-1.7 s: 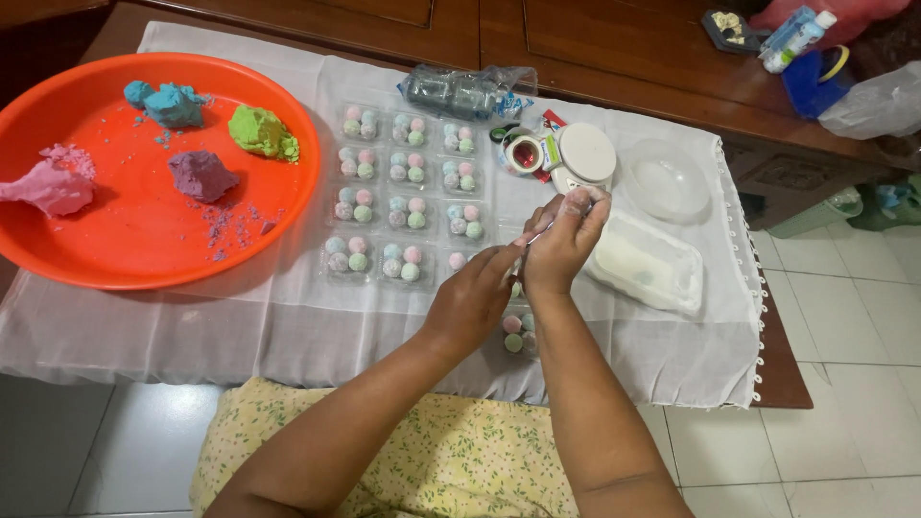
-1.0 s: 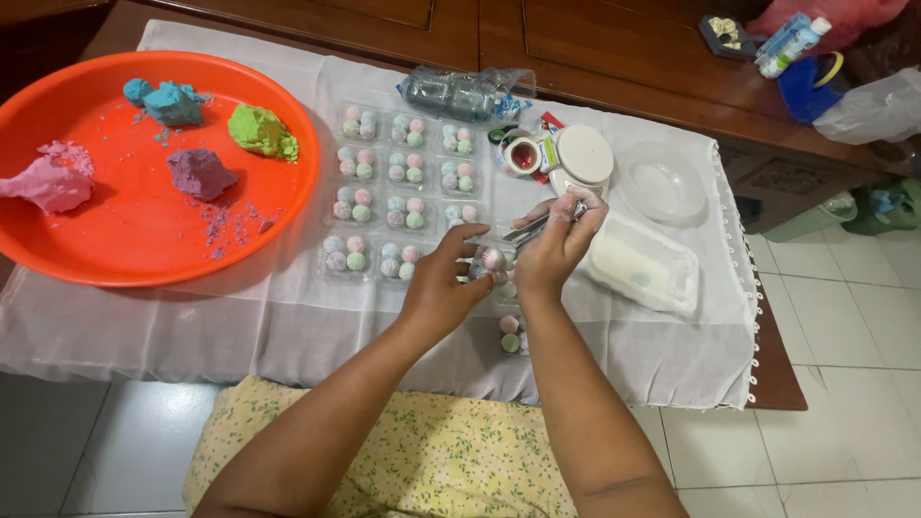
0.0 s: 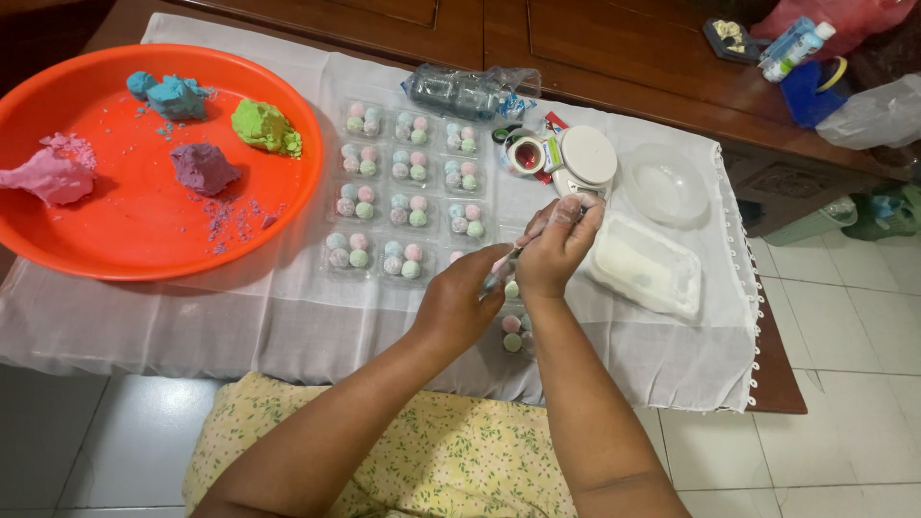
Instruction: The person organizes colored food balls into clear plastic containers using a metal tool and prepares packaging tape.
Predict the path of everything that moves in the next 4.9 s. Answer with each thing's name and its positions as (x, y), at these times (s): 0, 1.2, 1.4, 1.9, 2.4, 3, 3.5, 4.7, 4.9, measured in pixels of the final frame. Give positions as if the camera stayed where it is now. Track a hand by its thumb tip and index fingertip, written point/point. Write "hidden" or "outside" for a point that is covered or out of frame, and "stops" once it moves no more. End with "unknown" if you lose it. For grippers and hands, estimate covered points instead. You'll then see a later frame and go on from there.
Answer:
metal stapler: (530, 240) (542, 231) (544, 232) (563, 223) (607, 224) (612, 225) (617, 225) stops
clear plastic box of colored balls: (497, 273) (492, 264) (494, 269) (490, 272) (394, 245) (461, 186) (513, 200) stops
left hand: (497, 286)/(508, 246) (505, 277)/(504, 229) (504, 276)/(511, 233) (501, 288)/(486, 252) (399, 235)/(391, 215) (469, 187)/(462, 170) (510, 184)/(509, 167) (511, 291)/(507, 260) (511, 297)/(512, 256)
right hand: (580, 202)/(569, 201) (586, 204)/(582, 202) (593, 205)/(586, 204) (619, 195)/(596, 197) (658, 211)/(651, 207) (660, 208)/(651, 205) (670, 207)/(658, 204) (672, 212)/(658, 212) (669, 209)/(654, 213)

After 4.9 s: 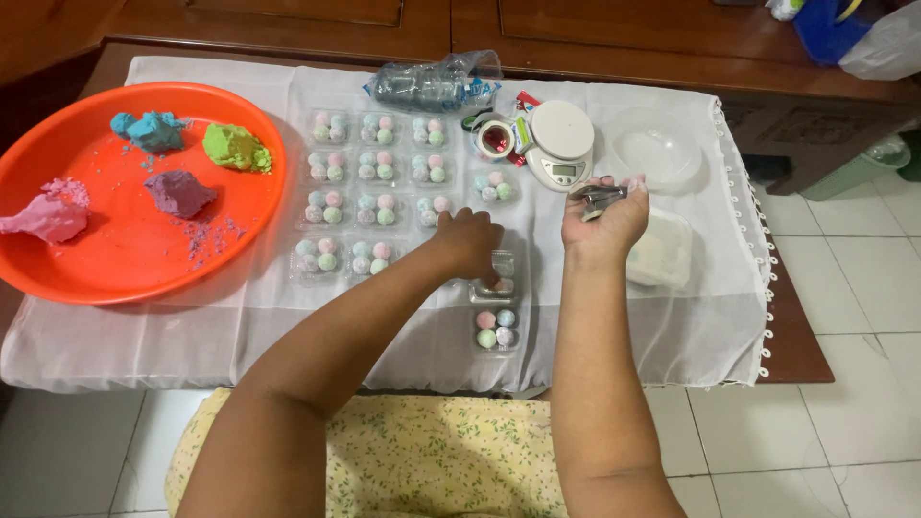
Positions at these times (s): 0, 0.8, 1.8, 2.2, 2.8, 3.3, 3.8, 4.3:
metal stapler: (599, 196) (480, 218) (494, 221) (507, 212) (478, 220) (486, 217) (524, 209) (502, 218)
clear plastic box of colored balls: (495, 275) (409, 229) (448, 257) (441, 255) (430, 254) (442, 253) (426, 247) (433, 259)
left hand: (493, 287)/(492, 245) (433, 234)/(404, 189) (463, 267)/(461, 223) (467, 278)/(445, 239) (452, 278)/(444, 240) (457, 283)/(452, 239) (459, 255)/(435, 230) (459, 265)/(457, 224)
right hand: (645, 173)/(631, 180) (458, 211)/(466, 212) (535, 184)/(526, 180) (554, 169)/(546, 168) (508, 184)/(508, 179) (521, 173)/(513, 178) (575, 170)/(571, 169) (547, 184)/(541, 180)

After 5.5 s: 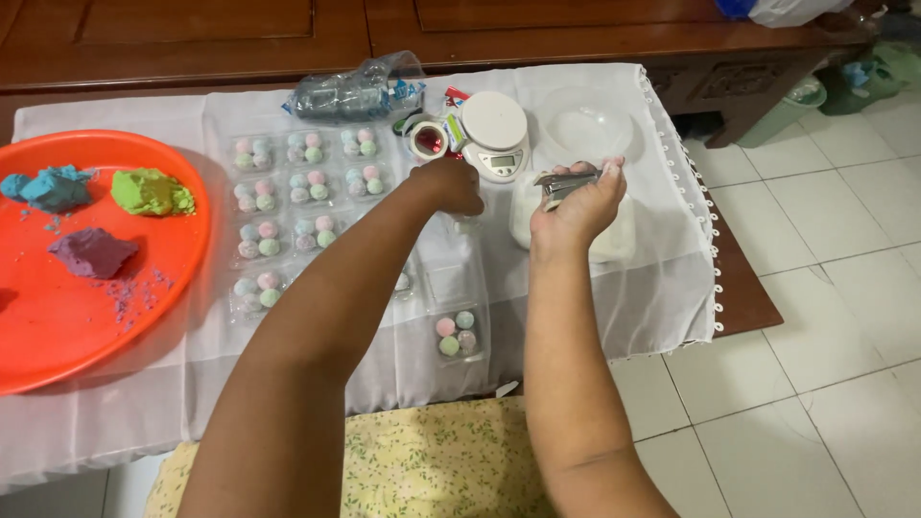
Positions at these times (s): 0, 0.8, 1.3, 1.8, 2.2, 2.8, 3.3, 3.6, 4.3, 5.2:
metal stapler: (568, 183) (568, 180) (563, 176) (535, 173) (432, 213) (457, 213) (445, 225) (445, 222) (456, 210) (429, 218)
clear plastic box of colored balls: (456, 334) (456, 334) (453, 294) (444, 270) (353, 237) (398, 267) (397, 274) (395, 276) (394, 265) (394, 275)
left hand: (475, 213)/(467, 197) (428, 243)/(433, 247) (447, 297)/(453, 261) (447, 266)/(432, 244) (365, 242)/(340, 221) (423, 278)/(400, 229) (415, 277)/(403, 237) (416, 277)/(406, 240) (413, 280)/(394, 244) (411, 294)/(391, 240)
right hand: (619, 163)/(612, 159) (620, 158)/(615, 155) (614, 154)/(610, 150) (575, 144)/(571, 138) (397, 215)/(412, 175) (507, 168)/(504, 160) (489, 179)/(479, 177) (488, 167)/(476, 171) (495, 162)/(495, 161) (468, 170)/(457, 170)

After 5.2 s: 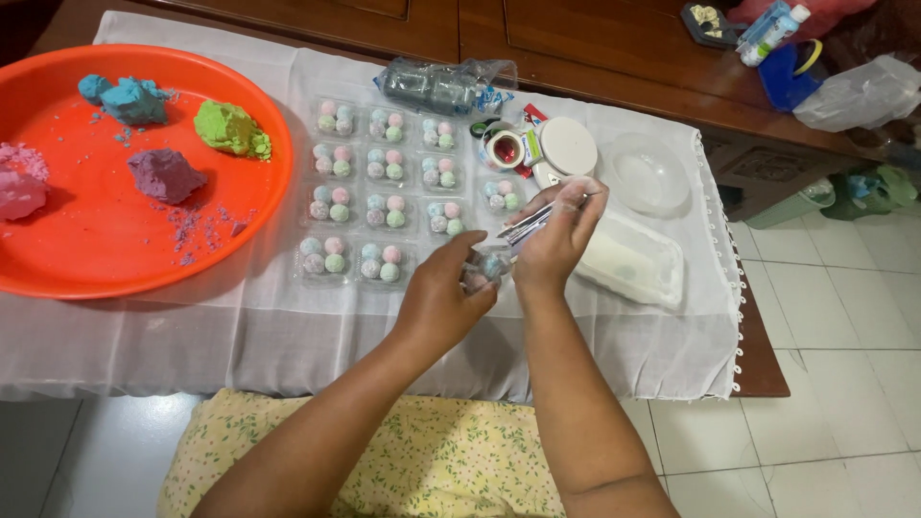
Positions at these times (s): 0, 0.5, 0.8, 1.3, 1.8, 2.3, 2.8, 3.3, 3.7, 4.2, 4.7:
metal stapler: (532, 222) (545, 222) (536, 227) (534, 232) (584, 243) (638, 255) stops
clear plastic box of colored balls: (517, 230) (517, 230) (517, 230) (517, 230) (517, 230) (528, 235) stops
clear plastic box of colored balls: (486, 268) (482, 258) (494, 260) (505, 264) (467, 251) (461, 250) (529, 284) (532, 295) stops
left hand: (490, 289)/(483, 234) (492, 268)/(465, 221) (500, 270)/(499, 227) (502, 276)/(508, 235) (452, 240)/(431, 204) (449, 239)/(423, 212) (486, 241)/(449, 195) (443, 233)/(435, 215) (450, 262)/(448, 251) (466, 244)/(463, 234) (437, 244)/(430, 230)
right hand: (584, 187)/(568, 183) (604, 185)/(598, 185) (588, 194)/(580, 193) (591, 190)/(578, 188) (627, 221)/(652, 215) (532, 229)/(521, 219) (544, 280)/(537, 259) (536, 271)/(535, 252) (547, 327)/(542, 307) (543, 338)/(547, 311) (507, 176)/(519, 169)

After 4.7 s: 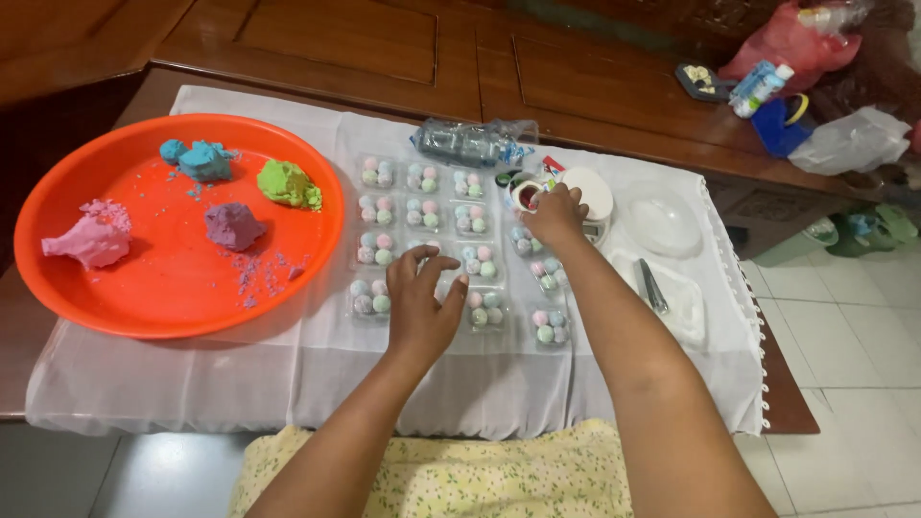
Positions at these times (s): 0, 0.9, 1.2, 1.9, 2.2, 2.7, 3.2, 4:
white roll of stickers: (530, 197) (517, 329) (478, 309) (457, 277) (457, 270) (462, 274) (426, 274) (295, 211)
small round sticker: hidden hidden hidden hidden hidden hidden (450, 301) (385, 165)
left hand: (465, 281)/(458, 268) (488, 337)/(504, 301) (474, 310)/(472, 274) (460, 273)/(451, 254) (466, 283)/(457, 251) (466, 293)/(463, 259) (429, 284)/(416, 250) (323, 236)/(291, 198)
right hand: (523, 216)/(534, 209) (543, 326)/(555, 326) (519, 261)/(506, 243) (478, 307)/(490, 289) (474, 313)/(480, 296) (475, 309)/(477, 301) (446, 302)/(454, 300) (390, 168)/(387, 168)

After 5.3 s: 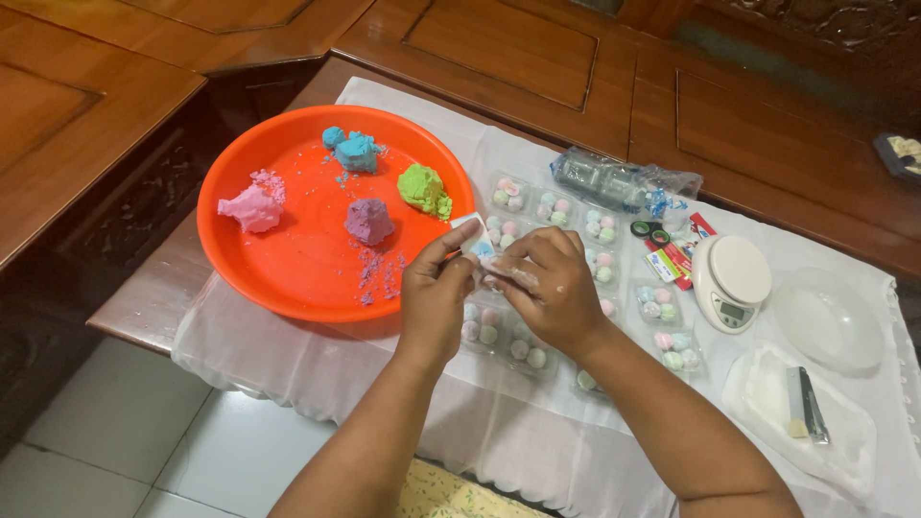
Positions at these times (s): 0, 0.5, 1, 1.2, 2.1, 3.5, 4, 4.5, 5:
white roll of stickers: (473, 240) (475, 247) (469, 240) (475, 245) (425, 229) (472, 259) (478, 262) (483, 266) (454, 244)
small round sticker: hidden hidden hidden (496, 266) (505, 219) (503, 232) stops
small round pink sticker: hidden hidden hidden hidden hidden hidden hidden (495, 278) (574, 186)
left hand: (470, 265)/(469, 226) (472, 271)/(469, 230) (472, 262)/(462, 225) (482, 269)/(474, 233) (443, 253)/(431, 212) (472, 276)/(470, 237) (475, 285)/(476, 243) (476, 288)/(479, 247) (454, 268)/(451, 228)
right hand: (488, 273)/(491, 267) (485, 276)/(489, 275) (491, 293)/(501, 270) (492, 279)/(490, 274) (512, 227)/(507, 227) (486, 284)/(489, 288) (485, 287)/(493, 288) (488, 292)/(499, 294) (576, 198)/(570, 200)

